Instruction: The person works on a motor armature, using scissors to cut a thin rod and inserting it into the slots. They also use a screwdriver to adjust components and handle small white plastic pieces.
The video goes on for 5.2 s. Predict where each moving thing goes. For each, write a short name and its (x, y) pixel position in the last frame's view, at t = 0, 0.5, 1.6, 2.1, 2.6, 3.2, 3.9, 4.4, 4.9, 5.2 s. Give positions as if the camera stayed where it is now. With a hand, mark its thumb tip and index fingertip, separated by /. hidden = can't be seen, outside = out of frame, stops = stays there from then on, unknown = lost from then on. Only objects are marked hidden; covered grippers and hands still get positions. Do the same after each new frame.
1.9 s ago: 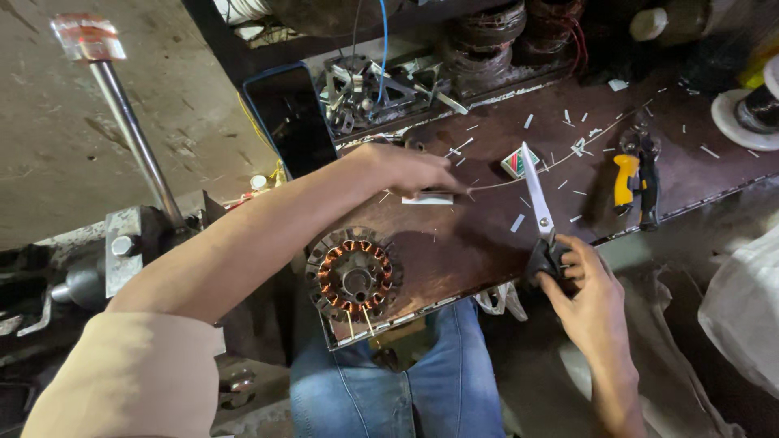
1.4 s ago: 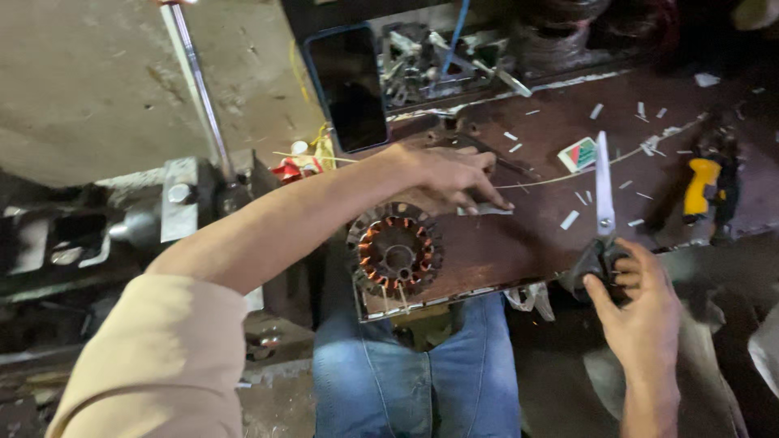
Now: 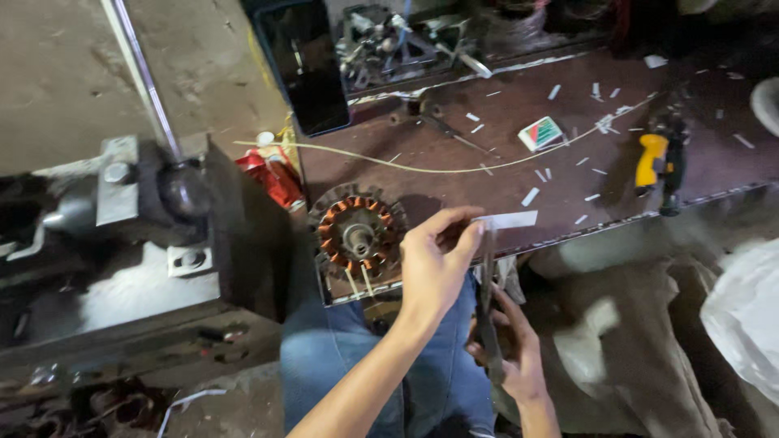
black-handled scissors: (486, 304) (482, 292) hidden hidden hidden (544, 207) stops
long white plastic strip: (506, 220) (510, 220) hidden hidden (481, 211) stops
small white plastic piece: hidden hidden hidden hidden hidden (389, 366) (379, 291) (385, 285) (387, 285) hidden
left hand: (480, 225)/(481, 213) (482, 222)/(482, 211) (510, 218)/(512, 198) unknown
right hand: (467, 348)/(493, 287) (461, 334)/(489, 278) (516, 271)/(541, 210) unknown

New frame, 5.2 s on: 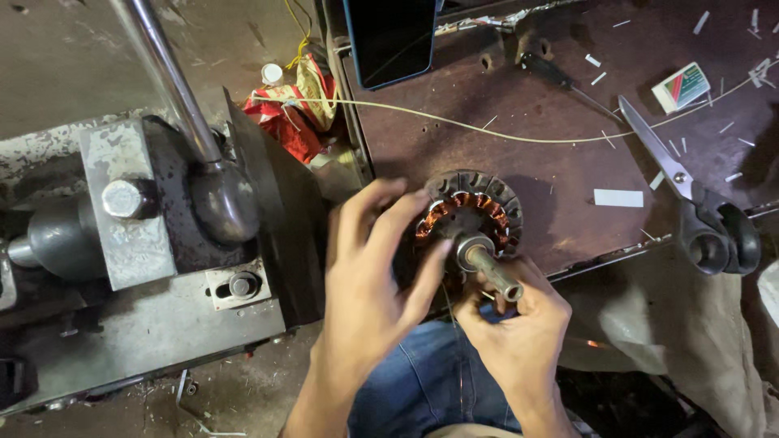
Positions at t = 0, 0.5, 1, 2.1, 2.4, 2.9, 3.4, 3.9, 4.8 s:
copper-wound motor armature: (460, 234) (459, 238) (462, 238) (447, 233) (449, 233) (445, 232) (438, 231) (429, 228) (429, 225)
black-handled screwdriver: (566, 85) (566, 85) (566, 85) (566, 85) (566, 85) (566, 85) (545, 175) (510, 187) (530, 194)
left hand: (430, 253)/(415, 209) (426, 227)/(422, 202) (434, 243)/(433, 217) (411, 229)/(401, 213) (413, 231)/(402, 216) (415, 241)/(381, 204) (403, 240)/(373, 198) (400, 240)/(371, 186) (409, 236)/(386, 189)
right hand: (469, 289)/(476, 272) (464, 284)/(473, 269) (471, 288)/(475, 255) (472, 281)/(494, 240) (475, 281)/(493, 248) (618, 79)/(634, 51) (567, 172)/(576, 153) (511, 184)/(535, 168) (548, 190)/(572, 175)

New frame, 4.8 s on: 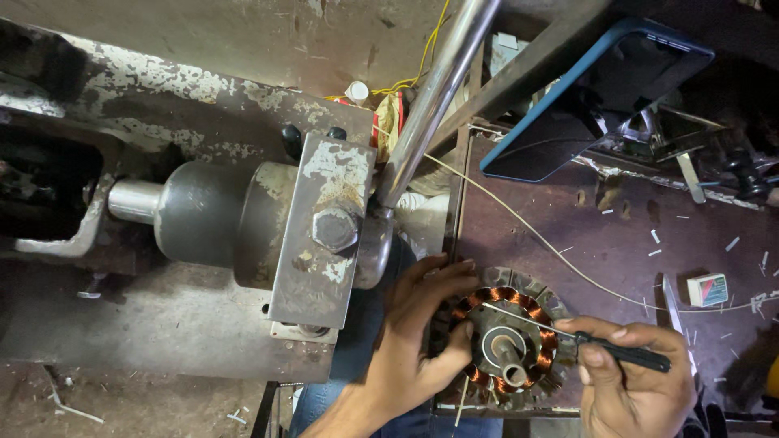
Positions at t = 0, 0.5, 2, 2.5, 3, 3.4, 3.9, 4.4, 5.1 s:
black-handled scissors: (684, 353) (684, 353) (684, 371) outside (554, 434) outside outside outside (543, 398)
copper-wound motor armature: (503, 338) (508, 338) (525, 360) stops
black-handled screwdriver: (578, 337) (633, 342) (667, 282) stops
long white plastic strip: (642, 367) (642, 367) (642, 367) (618, 339) (623, 351) (623, 367) (622, 378) (648, 385) (670, 402)
left hand: (467, 332)/(469, 282) (485, 309)/(480, 289) outside (608, 344)/(612, 333) (601, 349)/(618, 333) (623, 374)/(632, 351) (612, 389)/(623, 370) (638, 387)/(636, 370) (650, 382)/(659, 364)
right hand: (597, 343)/(622, 340) (657, 350)/(676, 357) (687, 424)/(726, 400) outside outside/(545, 437) outside outside outside outside/(561, 396)

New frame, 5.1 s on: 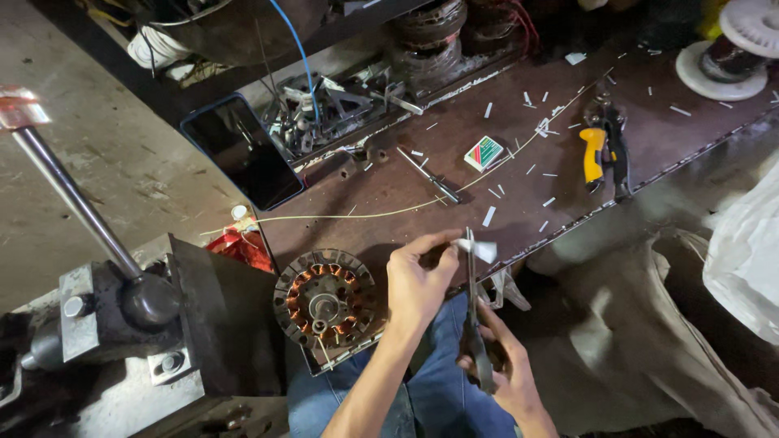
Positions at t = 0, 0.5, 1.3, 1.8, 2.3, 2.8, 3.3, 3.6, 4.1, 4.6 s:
black-handled scissors: (473, 314) (477, 313) (478, 311) (481, 310) (481, 309) (482, 309) (490, 312) (492, 311) (518, 222) (518, 229)
long white plastic strip: (477, 249) (482, 241) (478, 246) (482, 249) (495, 243) stops
small white plastic piece: hidden hidden hidden hidden (465, 243) (471, 244) (475, 249) (474, 249) (480, 269) (467, 367)
left hand: (455, 247)/(457, 231) (458, 244)/(461, 227) (460, 252)/(461, 233) (460, 251)/(461, 235) (462, 247)/(464, 229) (466, 249)/(469, 234) (473, 252)/(476, 238) (472, 252)/(475, 237) (474, 270)/(479, 264) (443, 385)/(443, 360)
right hand: (461, 360)/(480, 302) (463, 361)/(483, 302) (459, 357)/(481, 297) (457, 357)/(481, 298) (458, 356)/(483, 299) (461, 358)/(483, 298) (465, 361)/(493, 301) (466, 361)/(494, 303) (524, 285)/(521, 240) (487, 373)/(494, 363)

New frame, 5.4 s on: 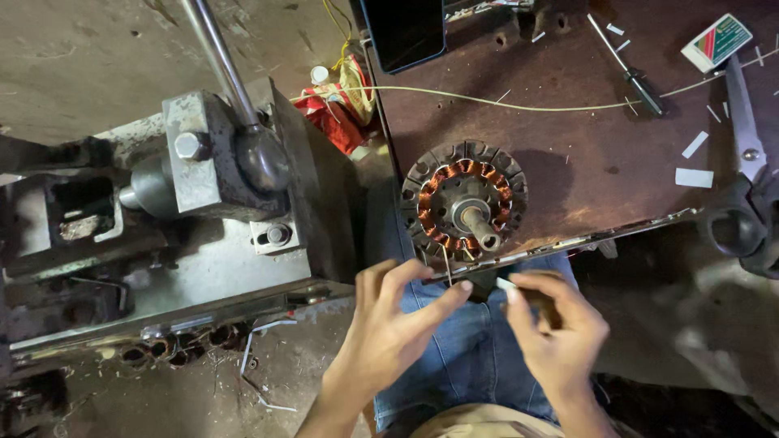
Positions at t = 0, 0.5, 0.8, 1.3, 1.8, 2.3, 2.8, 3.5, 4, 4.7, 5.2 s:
small white plastic piece: (505, 285) (472, 258) (469, 258) (463, 258) (467, 254) (467, 251) (471, 247) hidden hidden hidden hidden
left hand: (433, 318)/(456, 291) (449, 264)/(446, 246) (454, 267)/(451, 252) (477, 311)/(466, 295) (491, 319)/(480, 303) (495, 315)/(485, 301) (460, 300)/(425, 256) (455, 253)/(426, 239) (456, 252)/(429, 240) (445, 253)/(397, 210) (443, 253)/(399, 210)
right hand: (507, 299)/(513, 282) (484, 272)/(492, 253) (501, 267)/(507, 248) (463, 281)/(477, 264) (466, 266)/(480, 255) (470, 267)/(483, 256) (472, 258)/(493, 247) (505, 243)/(507, 223) (500, 242)/(508, 222) (504, 243)/(528, 202) (497, 247)/(525, 201)

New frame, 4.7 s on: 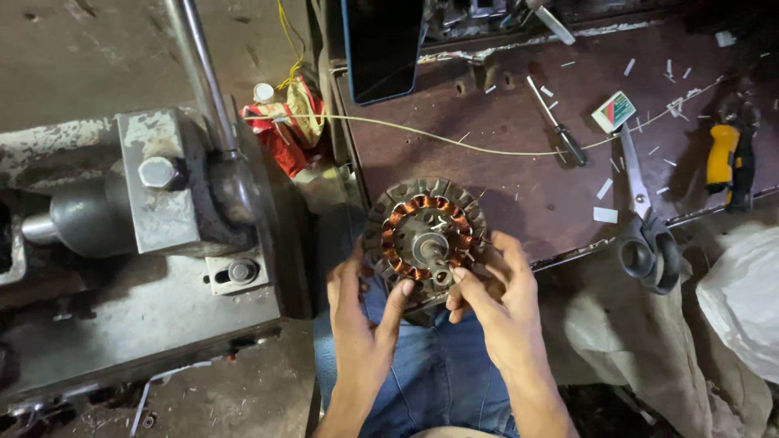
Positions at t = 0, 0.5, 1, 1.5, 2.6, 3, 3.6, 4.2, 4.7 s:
black-handled scissors: (641, 204) (641, 204) (641, 204) (641, 204) (641, 204) (641, 204) (641, 204) (622, 197) (535, 373)
left hand: (407, 284)/(359, 242) (405, 285)/(361, 242) (403, 281)/(361, 233) (402, 280)/(373, 232) (453, 311)/(481, 278) (455, 287)/(457, 278) (450, 301)/(463, 281) (463, 296)/(461, 281) (464, 295)/(462, 285)
right hand: (460, 273)/(478, 235) (453, 278)/(475, 235) (450, 277)/(474, 234) (454, 292)/(452, 286) (479, 309)/(487, 295) (464, 307)/(471, 294) (465, 301)/(471, 285) (597, 244)/(601, 218) (516, 382)/(528, 333)

